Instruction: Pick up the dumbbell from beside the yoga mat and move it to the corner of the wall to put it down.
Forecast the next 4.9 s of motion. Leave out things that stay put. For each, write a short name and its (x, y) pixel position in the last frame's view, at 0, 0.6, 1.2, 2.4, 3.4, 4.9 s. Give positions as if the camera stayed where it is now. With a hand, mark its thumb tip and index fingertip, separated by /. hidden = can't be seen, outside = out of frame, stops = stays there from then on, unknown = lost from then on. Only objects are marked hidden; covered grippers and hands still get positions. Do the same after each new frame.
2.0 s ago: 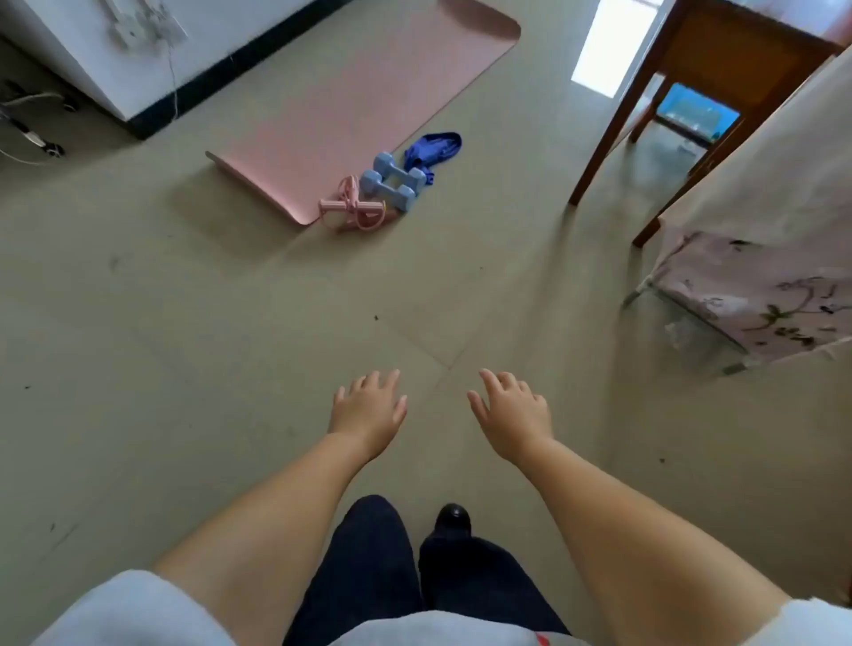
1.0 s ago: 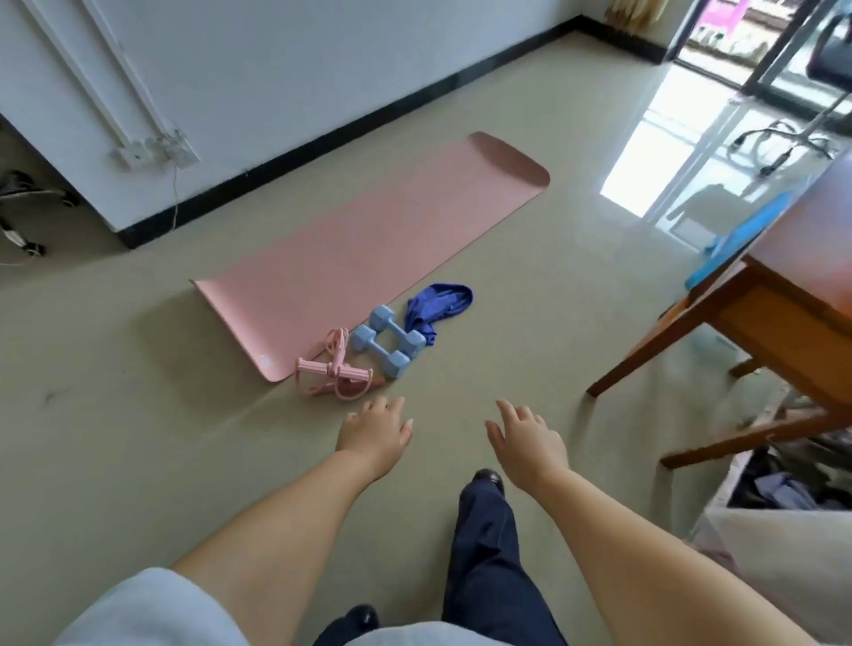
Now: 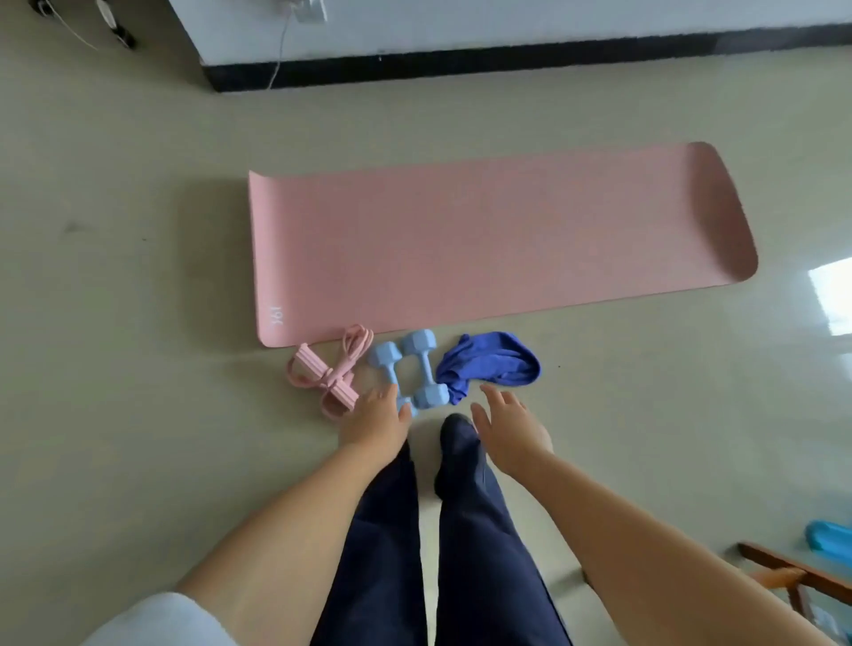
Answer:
light blue dumbbell: (393, 380) (392, 378) (400, 384) (697, 463) outside outside
light blue dumbbell: (426, 369) (424, 365) (447, 370) outside outside outside
left hand: (405, 400)/(395, 391) (397, 377)/(386, 381) (407, 375)/(406, 376) (706, 466)/(714, 465) outside outside
right hand: (477, 401)/(480, 380) (423, 369)/(430, 365) (434, 367)/(437, 368) (814, 532)/(835, 546) outside outside

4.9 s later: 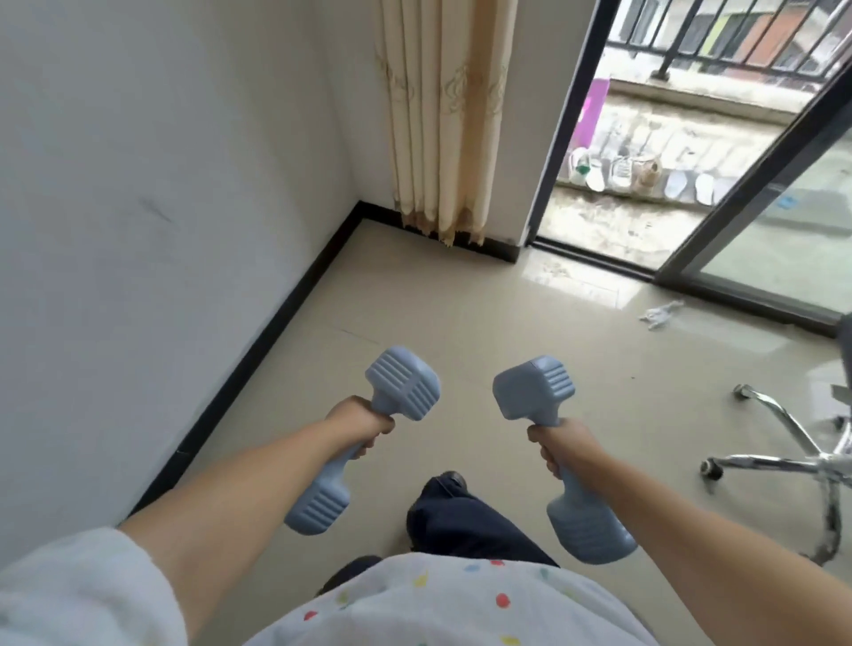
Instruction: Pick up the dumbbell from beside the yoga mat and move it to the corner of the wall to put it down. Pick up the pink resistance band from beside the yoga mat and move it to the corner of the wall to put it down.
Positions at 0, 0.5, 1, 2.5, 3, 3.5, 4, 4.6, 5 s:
light blue dumbbell: (359, 437) (395, 245) (434, 200) (474, 280) (478, 279) (478, 279) (478, 279) (478, 279) hidden
light blue dumbbell: (562, 457) (534, 257) (544, 210) (502, 282) (502, 276) (502, 276) (502, 276) (502, 276) hidden
left hand: (384, 429)/(381, 430) (413, 231)/(412, 231) (448, 188)/(446, 188) (482, 275)/(481, 273) (482, 254)/(480, 253) (490, 163)/(490, 158) (468, 140)/(462, 132) (438, 210)/(410, 212) (522, 370)/(490, 389)
right hand: (535, 441)/(541, 442) (517, 251)/(523, 247) (532, 207)/(534, 203) (497, 277)/(499, 275) (510, 256)/(521, 258) (520, 167)/(529, 164) (508, 132)/(508, 126) (462, 160)/(437, 156) (497, 298)/(463, 303)

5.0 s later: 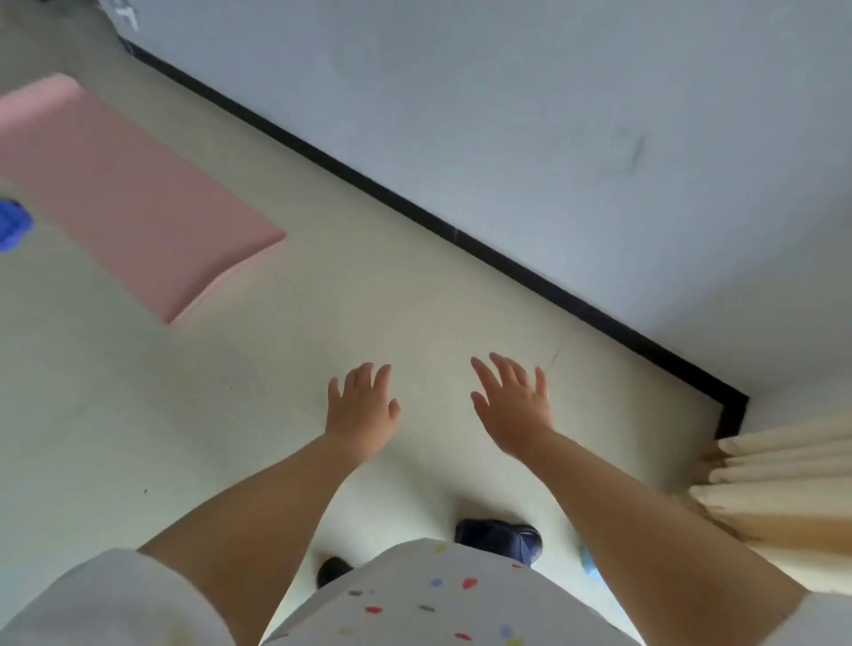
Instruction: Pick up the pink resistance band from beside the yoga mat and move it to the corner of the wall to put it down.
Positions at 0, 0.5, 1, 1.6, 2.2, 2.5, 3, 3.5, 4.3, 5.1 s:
left hand: (392, 395)/(384, 360) (56, 457)/(37, 434) outside outside outside outside outside outside outside outside
right hand: (474, 388)/(476, 352) (142, 410)/(137, 377) (12, 272)/(6, 254) outside outside outside outside outside outside outside

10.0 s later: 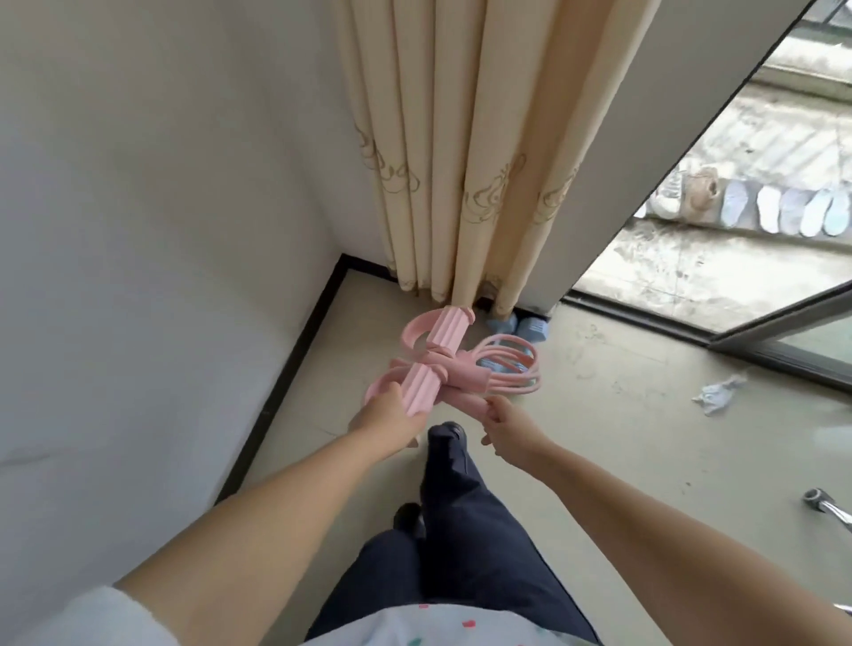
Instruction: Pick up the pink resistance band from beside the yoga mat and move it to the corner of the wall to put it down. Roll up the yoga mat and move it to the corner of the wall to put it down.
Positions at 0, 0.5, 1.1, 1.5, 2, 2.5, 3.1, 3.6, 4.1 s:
pink pedal resistance band: (447, 366) (440, 346) (446, 333) (450, 344) (450, 344) (450, 344) (450, 344) hidden hidden
left hand: (418, 406)/(400, 389) (423, 360)/(410, 353) (425, 353)/(421, 337) (423, 350)/(417, 332) (413, 314)/(413, 292) (357, 296)/(349, 263) (351, 475)/(302, 470) outside outside
right hand: (486, 414)/(480, 409) (461, 358)/(459, 363) (452, 355)/(453, 354) (460, 360)/(458, 348) (449, 313)/(459, 300) (411, 289)/(418, 263) (369, 384)/(337, 369) outside outside

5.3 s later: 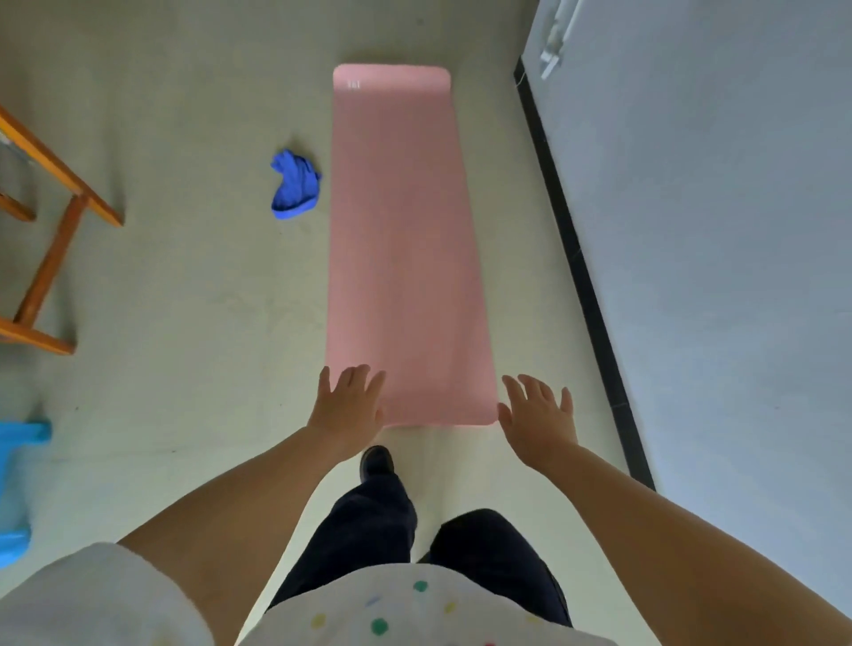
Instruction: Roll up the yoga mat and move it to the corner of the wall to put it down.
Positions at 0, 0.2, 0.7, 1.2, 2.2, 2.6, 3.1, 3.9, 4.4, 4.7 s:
pink yoga mat: (403, 240) (403, 240) (403, 240) (408, 313) (407, 308) (406, 308) (409, 306) (409, 313) (408, 305) (409, 299)
left hand: (379, 396)/(380, 360) (397, 353)/(396, 322) (420, 406)/(415, 388) (406, 401)/(412, 400) (402, 403)/(409, 376) (388, 414)/(395, 388) (399, 396)/(393, 395) (399, 376)/(390, 372) (388, 393)/(389, 369) (386, 375)/(392, 360)
right hand: (504, 399)/(508, 370) (493, 361)/(497, 340) (437, 406)/(437, 387) (442, 403)/(434, 400) (436, 401)/(427, 385) (438, 402)/(424, 388) (438, 388)/(428, 386) (437, 376)/(434, 365) (446, 383)/(420, 368) (444, 375)/(423, 360)

